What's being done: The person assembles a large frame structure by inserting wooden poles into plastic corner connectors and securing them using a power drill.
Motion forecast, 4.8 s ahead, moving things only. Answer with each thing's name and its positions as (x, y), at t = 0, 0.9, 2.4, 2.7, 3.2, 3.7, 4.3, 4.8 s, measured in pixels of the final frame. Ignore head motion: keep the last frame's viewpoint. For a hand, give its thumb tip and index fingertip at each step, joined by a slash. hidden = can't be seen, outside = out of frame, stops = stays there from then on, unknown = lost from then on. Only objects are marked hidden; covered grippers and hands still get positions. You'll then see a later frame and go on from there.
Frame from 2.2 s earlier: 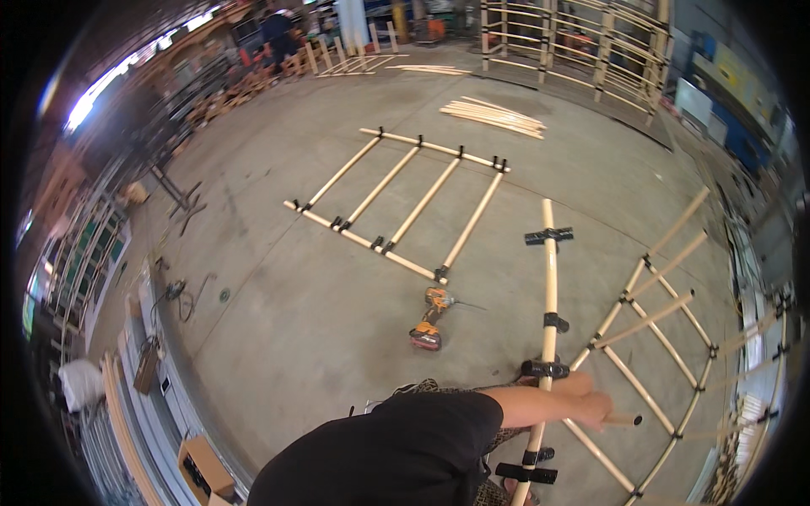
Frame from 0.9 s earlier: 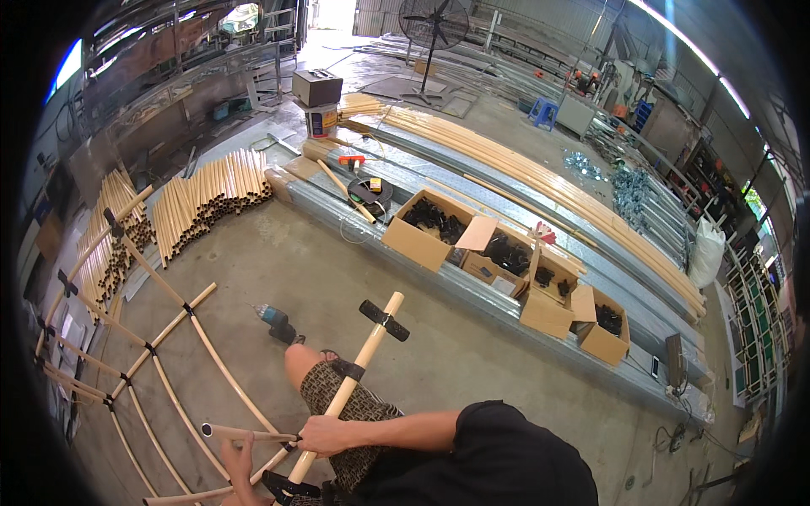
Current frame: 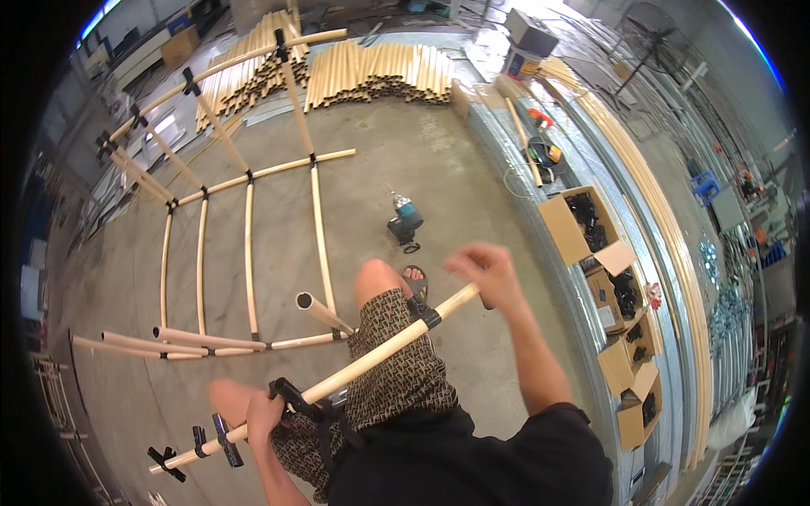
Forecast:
long wooden pole with black connectors: (316, 392) (310, 423) (242, 411) (227, 410) (224, 413) (222, 405) (222, 402) (205, 410)
teal cordless drill: (405, 218) (411, 222) (347, 330) (345, 331) (334, 336) (315, 359) (293, 374) (299, 369)
left hand: (282, 392)/(279, 402) (263, 420)/(263, 432) (248, 408)/(239, 406) (251, 411)/(242, 410) (251, 409)/(240, 411) (245, 404)/(238, 403) (242, 399)/(234, 398) (222, 415)/(214, 402)
right hand: (453, 264)/(451, 259) (414, 227)/(430, 218) (361, 333)/(378, 325) (339, 324)/(356, 320) (334, 351)/(351, 344) (304, 365)/(321, 362) (265, 415)/(270, 400) (278, 411)/(274, 398)

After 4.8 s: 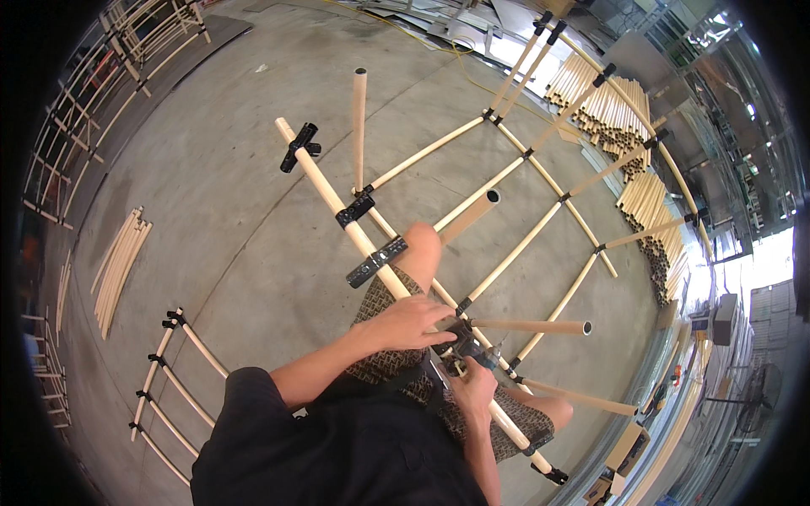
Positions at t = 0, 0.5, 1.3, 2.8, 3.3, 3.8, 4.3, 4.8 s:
long wooden pole with black connectors: (402, 295) (458, 293) (502, 214) (554, 223) (555, 226) (549, 227) (557, 245) (564, 260)
left hand: (456, 340)/(451, 316) (324, 126)/(328, 80) (360, 60)/(352, 51) (534, 226)/(525, 208) (511, 196)/(496, 190) (509, 195)/(494, 188) (501, 199)/(488, 183) (583, 316)/(592, 276)
right hand: (453, 375)/(462, 363) (515, 387)/(528, 386) (583, 367)/(591, 366) (632, 328)/(635, 321) (629, 329)/(633, 320) (619, 328)/(625, 317) (605, 328)/(615, 319) (601, 324)/(614, 312)

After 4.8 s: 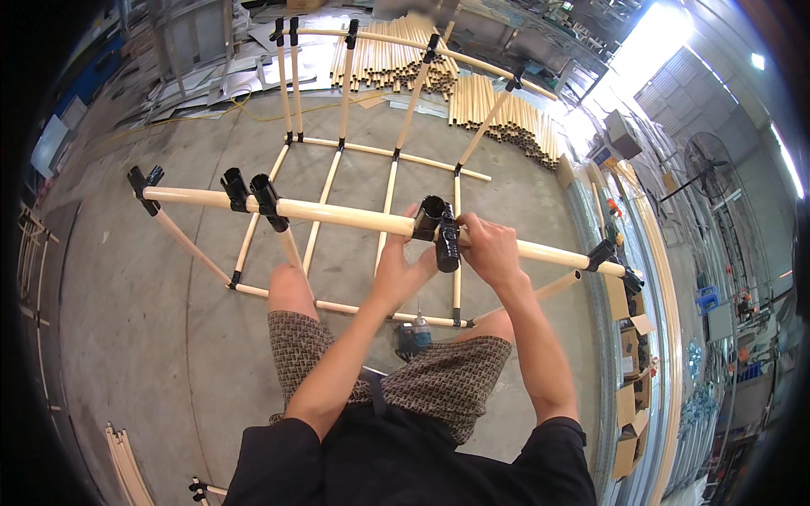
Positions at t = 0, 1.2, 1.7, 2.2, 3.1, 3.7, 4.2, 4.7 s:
left hand: (434, 251)/(417, 213) (426, 239)/(414, 213) (431, 233)/(422, 213) stops
right hand: (462, 241)/(462, 224) (452, 251)/(446, 221) (463, 249)/(458, 227) (460, 243)/(458, 223) (456, 225)/(476, 212) (457, 220)/(473, 210) (456, 221)/(478, 223) (462, 206)/(475, 213)

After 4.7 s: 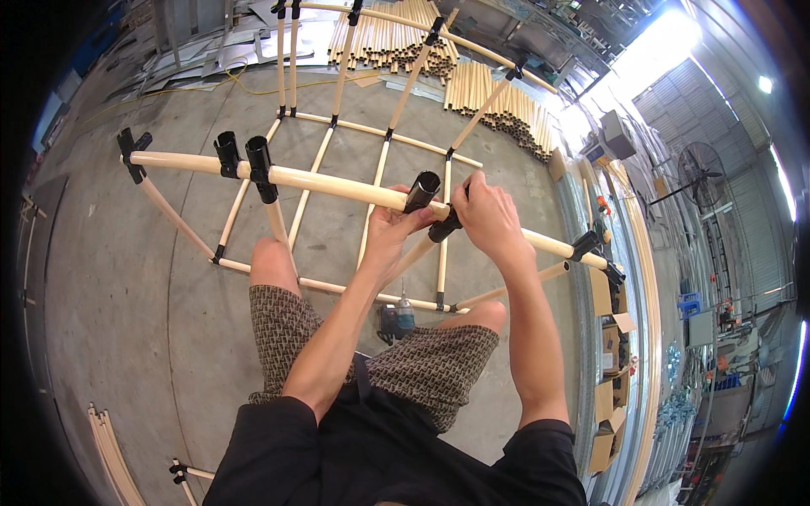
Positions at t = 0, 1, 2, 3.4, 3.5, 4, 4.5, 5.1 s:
long wooden pole with black connectors: (367, 192) (457, 221) (459, 219) (454, 217) (454, 218) (450, 217) stops
left hand: (427, 209)/(418, 189) (412, 212)/(406, 190) stops
right hand: (460, 187)/(473, 195) (603, 285)/(612, 285) (596, 263)/(601, 267) (563, 263)/(570, 265) (564, 263)/(570, 265) (566, 266)/(573, 268) (565, 268)/(571, 268) (562, 263)/(567, 264)

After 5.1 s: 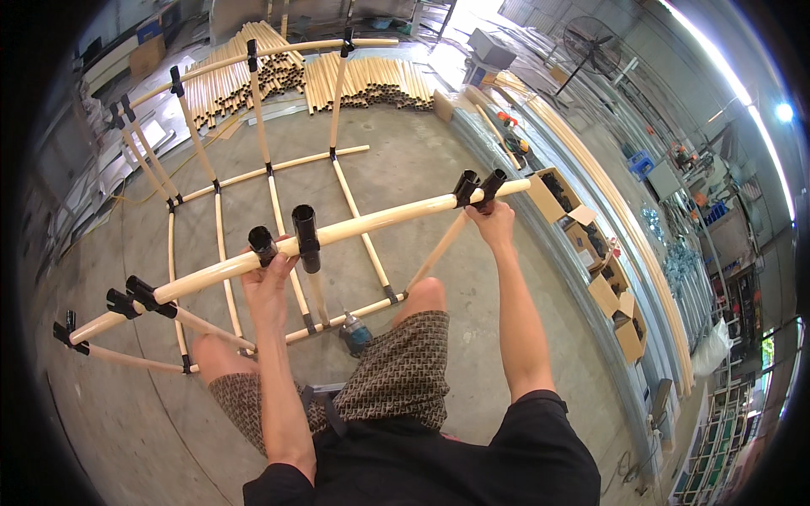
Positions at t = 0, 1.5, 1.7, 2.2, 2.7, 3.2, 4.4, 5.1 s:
long wooden pole with black connectors: (323, 235) (182, 269) (182, 265) (197, 247) (187, 252) (226, 254) (286, 299) (249, 314)
teal cordless drill: (356, 334) (356, 334) (356, 334) (356, 334) (356, 334) (378, 343) (332, 405) (331, 413)
left hand: (281, 257)/(266, 239) (120, 303)/(114, 303) (116, 306)/(107, 307) (103, 295)/(99, 295) (103, 292)/(98, 289) (143, 306)/(134, 289) (270, 316)/(245, 315) (162, 297)/(171, 300)
right hand: (469, 206)/(477, 204) (327, 224)/(331, 213) (318, 226)/(321, 214) (307, 214)/(310, 204) (359, 314)/(379, 298) (370, 350)/(393, 346) (323, 408)/(341, 410) (329, 417)/(356, 408)

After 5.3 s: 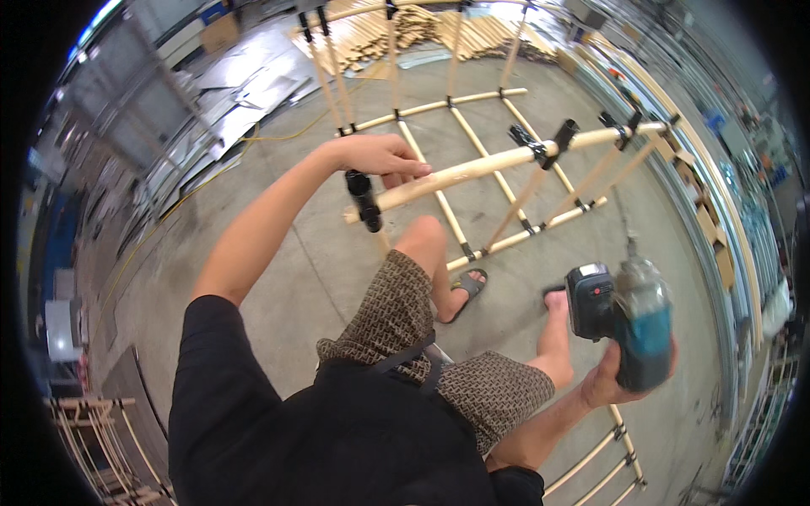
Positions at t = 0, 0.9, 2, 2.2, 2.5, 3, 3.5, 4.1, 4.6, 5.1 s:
long wooden pole with black connectors: (519, 156) (530, 150) (507, 159) (510, 159) (509, 157) (505, 159) (508, 174) (510, 168) (506, 167) (503, 168)
teal cordless drill: (626, 316) (460, 344) (425, 315) (426, 314) (421, 312) (421, 326) (427, 339) (420, 338) (419, 328) (425, 330)
left hand: (430, 172)/(413, 182) (439, 204)/(419, 205) (439, 203)/(418, 208) (438, 204)/(419, 207) (435, 204)/(415, 206) (326, 202)/(323, 191) (347, 253)/(341, 234) (347, 242)/(346, 229) (348, 233)/(354, 226) (352, 231)/(356, 223)
right hand: (617, 334)/(667, 330) (445, 338)/(452, 323) (417, 309)/(422, 286) (419, 309)/(423, 285) (418, 308)/(421, 282) (416, 316)/(417, 288) (420, 326)/(420, 300) (417, 324)/(418, 298) (417, 316)/(417, 287) (420, 319)/(422, 289)

